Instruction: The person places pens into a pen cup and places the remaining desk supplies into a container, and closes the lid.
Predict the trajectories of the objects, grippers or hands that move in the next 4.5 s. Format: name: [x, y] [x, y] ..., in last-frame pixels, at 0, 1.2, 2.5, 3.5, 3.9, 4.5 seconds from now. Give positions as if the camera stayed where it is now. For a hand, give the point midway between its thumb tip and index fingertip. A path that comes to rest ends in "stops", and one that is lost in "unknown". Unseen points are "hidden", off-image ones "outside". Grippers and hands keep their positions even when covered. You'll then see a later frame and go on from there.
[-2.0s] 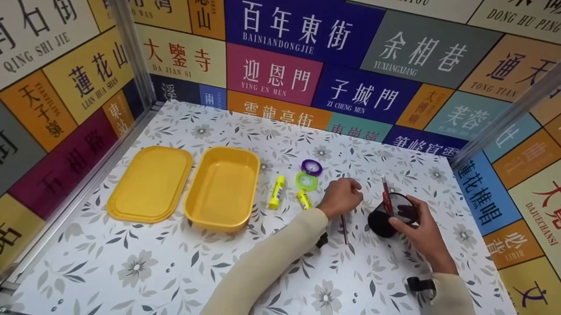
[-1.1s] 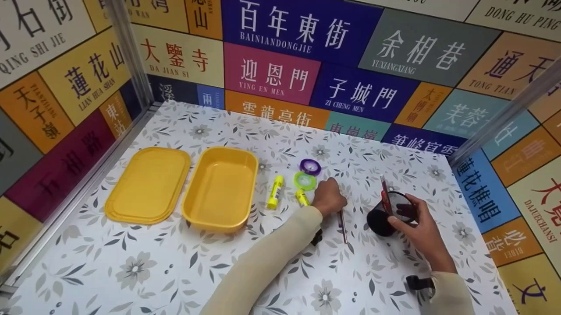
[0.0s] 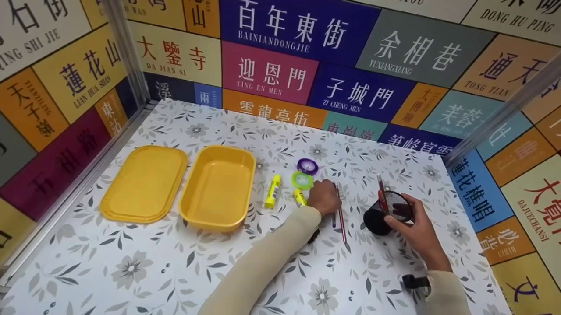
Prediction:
blue pen: [334, 215] [335, 198] [362, 184] [372, 182] [381, 195] [382, 200]
left hand: [340, 194] [338, 188] [369, 180] [379, 177] [386, 187] [385, 187]

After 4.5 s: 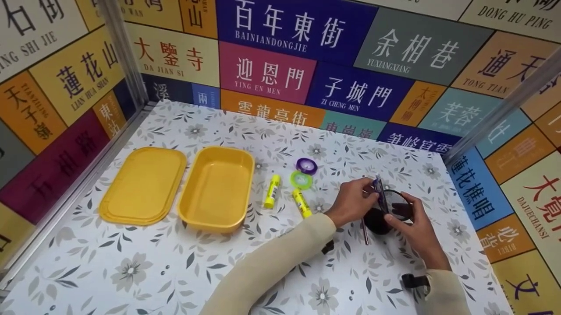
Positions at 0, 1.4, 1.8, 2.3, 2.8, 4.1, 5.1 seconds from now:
red striped pencil: [364, 224] [364, 224] [364, 224] [364, 224] [362, 216] [360, 228] [354, 216]
left hand: [384, 186] [373, 189] [370, 190] [367, 196] [367, 203] [368, 211] [360, 208]

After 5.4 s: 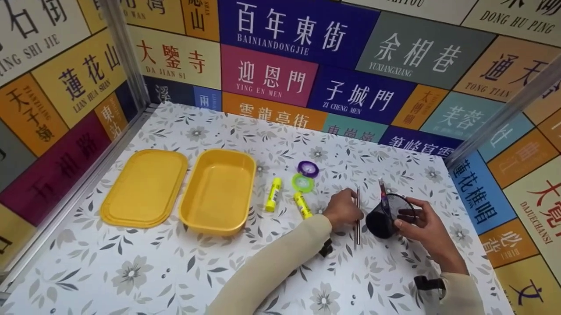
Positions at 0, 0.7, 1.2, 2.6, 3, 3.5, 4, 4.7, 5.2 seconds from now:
red striped pencil: [359, 216] [367, 197] [373, 193] [380, 196] [387, 201] stops
left hand: [362, 204] [373, 188] [377, 180] [384, 184] [390, 191] [387, 192] [383, 193] [372, 188] [368, 187]

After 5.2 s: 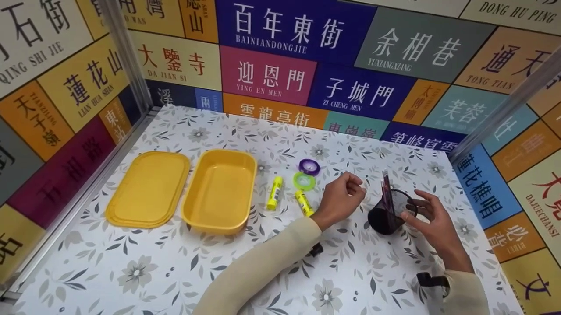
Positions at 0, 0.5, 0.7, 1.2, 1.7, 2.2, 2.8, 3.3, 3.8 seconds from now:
left hand: [368, 183] [354, 183] [346, 181] [326, 176] [296, 169] [255, 165] [209, 162] [197, 169] [200, 175]
right hand: [413, 198] [420, 188] [415, 188] [393, 184] [363, 183] [334, 191] [313, 196] stops

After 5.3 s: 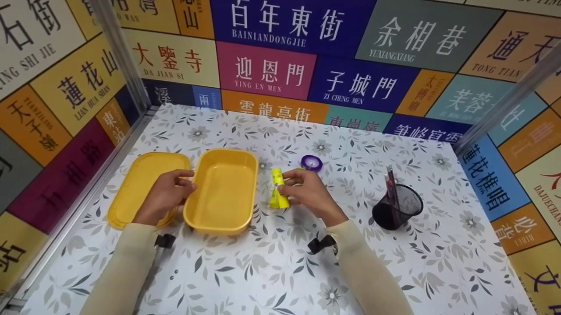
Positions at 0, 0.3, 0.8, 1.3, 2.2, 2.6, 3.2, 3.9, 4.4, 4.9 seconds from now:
yellow glue stick: [280, 188] [263, 187] [253, 185] [239, 185] [217, 192] [212, 195] [211, 202] [202, 203] stops
right hand: [284, 179] [267, 178] [257, 175] [244, 176] [222, 182] [219, 185] [218, 190] [218, 189] [227, 177] [246, 170]

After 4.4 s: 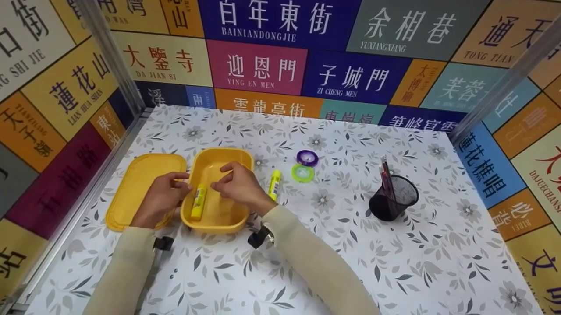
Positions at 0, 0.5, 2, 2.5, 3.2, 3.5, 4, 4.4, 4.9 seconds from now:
yellow glue stick: [275, 186] [275, 186] [276, 188] [273, 191] [272, 185] [267, 181] [257, 180] [247, 182] [236, 186]
right hand: [222, 175] [241, 167] [280, 176] [283, 175] [277, 172] [273, 170] [258, 165] [248, 165] [235, 171]

